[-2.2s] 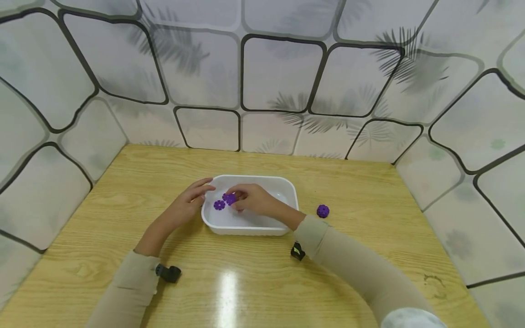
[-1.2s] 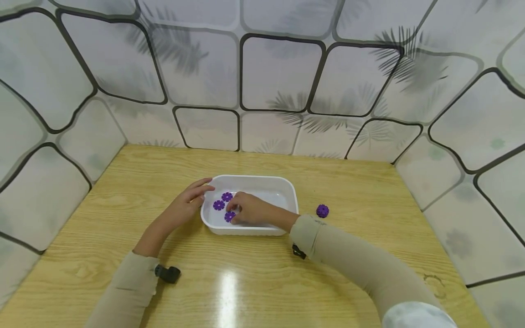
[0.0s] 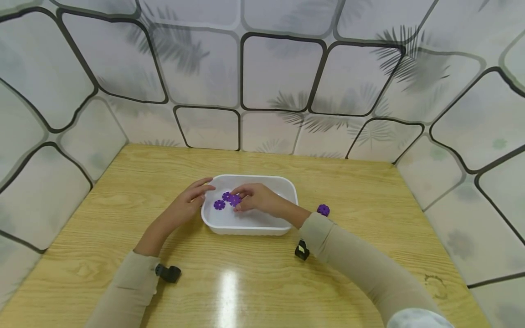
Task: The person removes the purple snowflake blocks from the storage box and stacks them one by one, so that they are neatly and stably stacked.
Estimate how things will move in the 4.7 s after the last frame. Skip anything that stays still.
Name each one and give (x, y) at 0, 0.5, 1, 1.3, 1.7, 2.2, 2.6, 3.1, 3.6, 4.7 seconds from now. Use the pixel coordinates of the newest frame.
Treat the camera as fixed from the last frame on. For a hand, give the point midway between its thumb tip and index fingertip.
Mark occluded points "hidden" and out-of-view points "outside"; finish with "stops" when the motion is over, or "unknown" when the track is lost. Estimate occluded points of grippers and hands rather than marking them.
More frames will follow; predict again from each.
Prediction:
purple snowflake block: (235, 200) (239, 197) (280, 182) (307, 184) (325, 200) (326, 208) stops
right hand: (233, 202) (239, 197) (278, 182) (305, 184) (323, 199) (325, 207) (324, 208) (325, 205) (316, 191) (232, 198)

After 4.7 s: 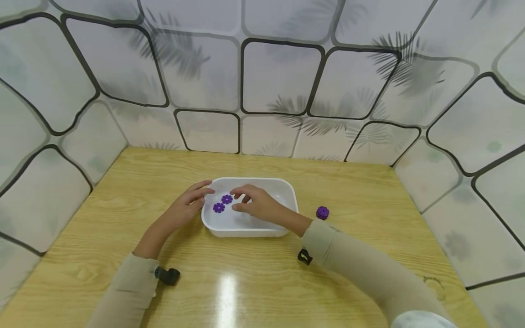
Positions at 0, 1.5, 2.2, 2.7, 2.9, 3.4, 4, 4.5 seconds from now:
purple snowflake block: (218, 208) (219, 212) (220, 211) (221, 210) (220, 210) (237, 197) (313, 194) (324, 207)
right hand: (232, 200) (218, 211) (218, 211) (219, 212) (218, 210) (235, 199) (309, 194) (323, 207)

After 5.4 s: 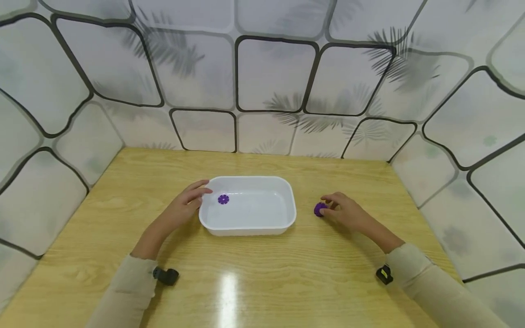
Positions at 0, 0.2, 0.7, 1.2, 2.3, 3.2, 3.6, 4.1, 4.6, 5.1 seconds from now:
purple snowflake block: (223, 199) (223, 199) (223, 199) (223, 199) (222, 203) (225, 203) (223, 205) (224, 203) (233, 193) (277, 196)
right hand: (321, 204) (320, 197) (277, 188) (236, 192) (222, 203) (223, 204) (220, 205) (220, 204) (230, 195) (274, 198)

